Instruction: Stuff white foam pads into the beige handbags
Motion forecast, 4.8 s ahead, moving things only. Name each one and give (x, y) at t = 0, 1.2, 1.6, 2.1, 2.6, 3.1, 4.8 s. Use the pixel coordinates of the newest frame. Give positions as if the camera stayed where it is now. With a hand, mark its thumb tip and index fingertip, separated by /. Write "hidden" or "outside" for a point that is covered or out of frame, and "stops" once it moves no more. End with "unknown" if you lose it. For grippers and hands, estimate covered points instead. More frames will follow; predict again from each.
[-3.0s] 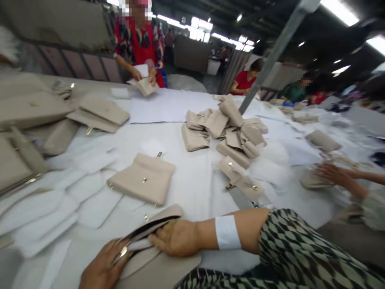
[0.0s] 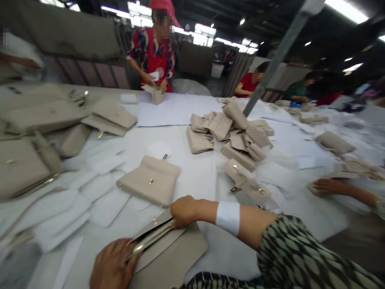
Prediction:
beige handbag: (164, 253) (167, 246) (168, 247) (171, 221) (163, 255) (169, 250) hidden
right hand: (171, 228)/(176, 222) (174, 207)/(179, 203) (177, 214)/(178, 212) (174, 227)/(175, 222) (168, 220)/(165, 209) (176, 217)/(174, 215) unknown

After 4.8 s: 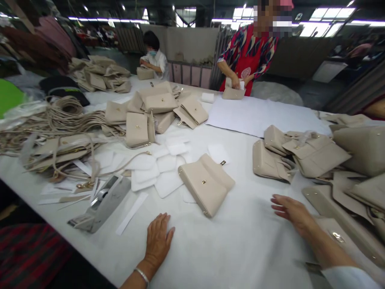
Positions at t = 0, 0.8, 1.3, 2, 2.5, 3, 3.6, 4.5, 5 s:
beige handbag: (206, 183) (203, 203) (209, 241) (212, 252) (212, 243) (214, 243) (205, 234) (227, 228) (211, 236)
white foam pad: hidden (190, 185) (190, 185) (190, 185) (190, 185) (190, 185) (188, 184) (198, 276) outside
left hand: (171, 227)/(169, 216) (163, 228)/(164, 218) (176, 253)/(188, 243) (173, 254)/(182, 250) (177, 247)/(185, 244) (181, 257)/(191, 249) (187, 252)/(188, 239) (193, 230)/(198, 218) (204, 268)/(199, 219)

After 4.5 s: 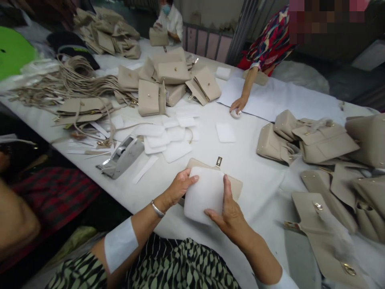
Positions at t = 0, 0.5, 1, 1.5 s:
beige handbag: (226, 183) (211, 188) (207, 186) (205, 183)
white foam pad: (204, 195) (200, 210) (211, 210) (212, 202)
left hand: (199, 177)/(202, 173) (205, 202)/(203, 174) (207, 224)/(212, 192) (210, 214)/(208, 195)
right hand: (210, 210)/(225, 179) (220, 214)/(216, 195) (219, 213)/(216, 203) (218, 217)/(222, 190)

